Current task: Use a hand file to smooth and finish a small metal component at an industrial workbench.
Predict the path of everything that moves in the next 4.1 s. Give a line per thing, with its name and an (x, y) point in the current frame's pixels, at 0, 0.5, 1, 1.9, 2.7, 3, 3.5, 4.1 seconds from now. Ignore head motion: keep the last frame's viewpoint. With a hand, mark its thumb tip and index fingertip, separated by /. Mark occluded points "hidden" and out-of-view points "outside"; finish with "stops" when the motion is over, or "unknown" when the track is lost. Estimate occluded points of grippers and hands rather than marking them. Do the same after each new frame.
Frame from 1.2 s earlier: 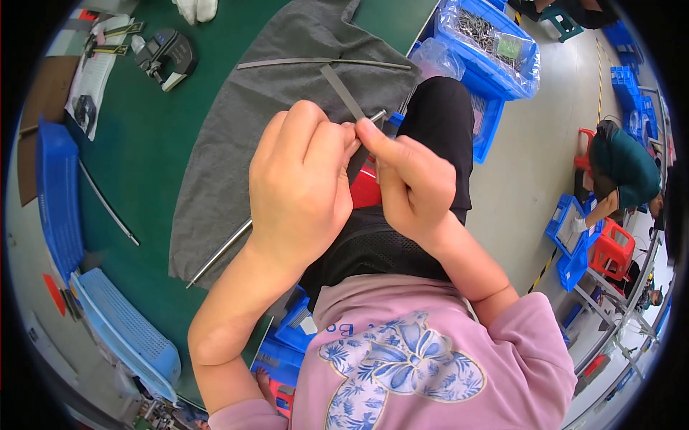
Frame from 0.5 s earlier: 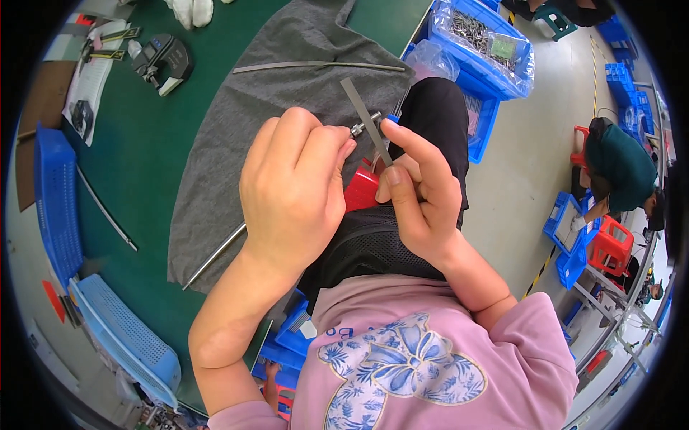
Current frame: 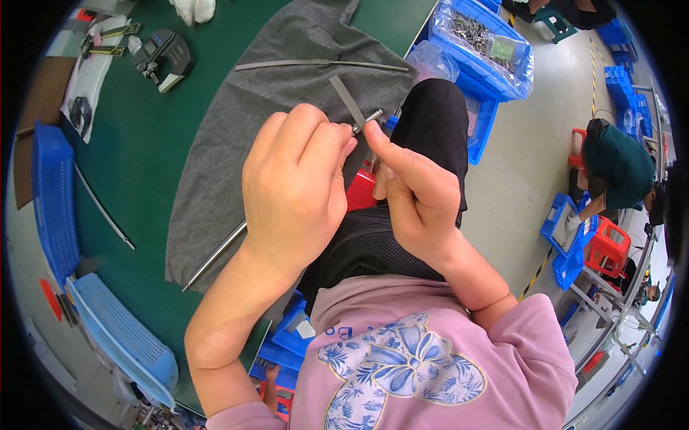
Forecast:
flat metal hand file: (353, 109) (345, 101) (399, 112) (364, 126) (365, 125) (367, 127) (371, 138) (403, 168)
right hand: (386, 172)/(368, 125) (394, 166)/(367, 125) (414, 178)/(406, 121) (419, 193)/(381, 144) (417, 196)/(376, 139) (417, 196)/(376, 142) (422, 206)/(380, 154) (432, 230)/(412, 183)

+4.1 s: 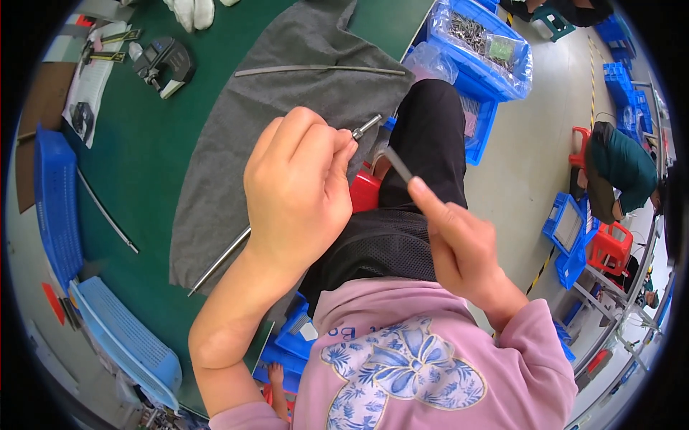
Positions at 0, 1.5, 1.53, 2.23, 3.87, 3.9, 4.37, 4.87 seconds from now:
flat metal hand file: (403, 170) (390, 120) (382, 129) (355, 123) (364, 129) (359, 119) (367, 133) (368, 136)
right hand: (433, 230)/(412, 184) (403, 159)/(398, 168) (401, 163)/(394, 175) (378, 161)/(376, 184) (384, 161)/(385, 181) (383, 159)/(384, 178) (381, 162)/(382, 184) (383, 164)/(384, 186)

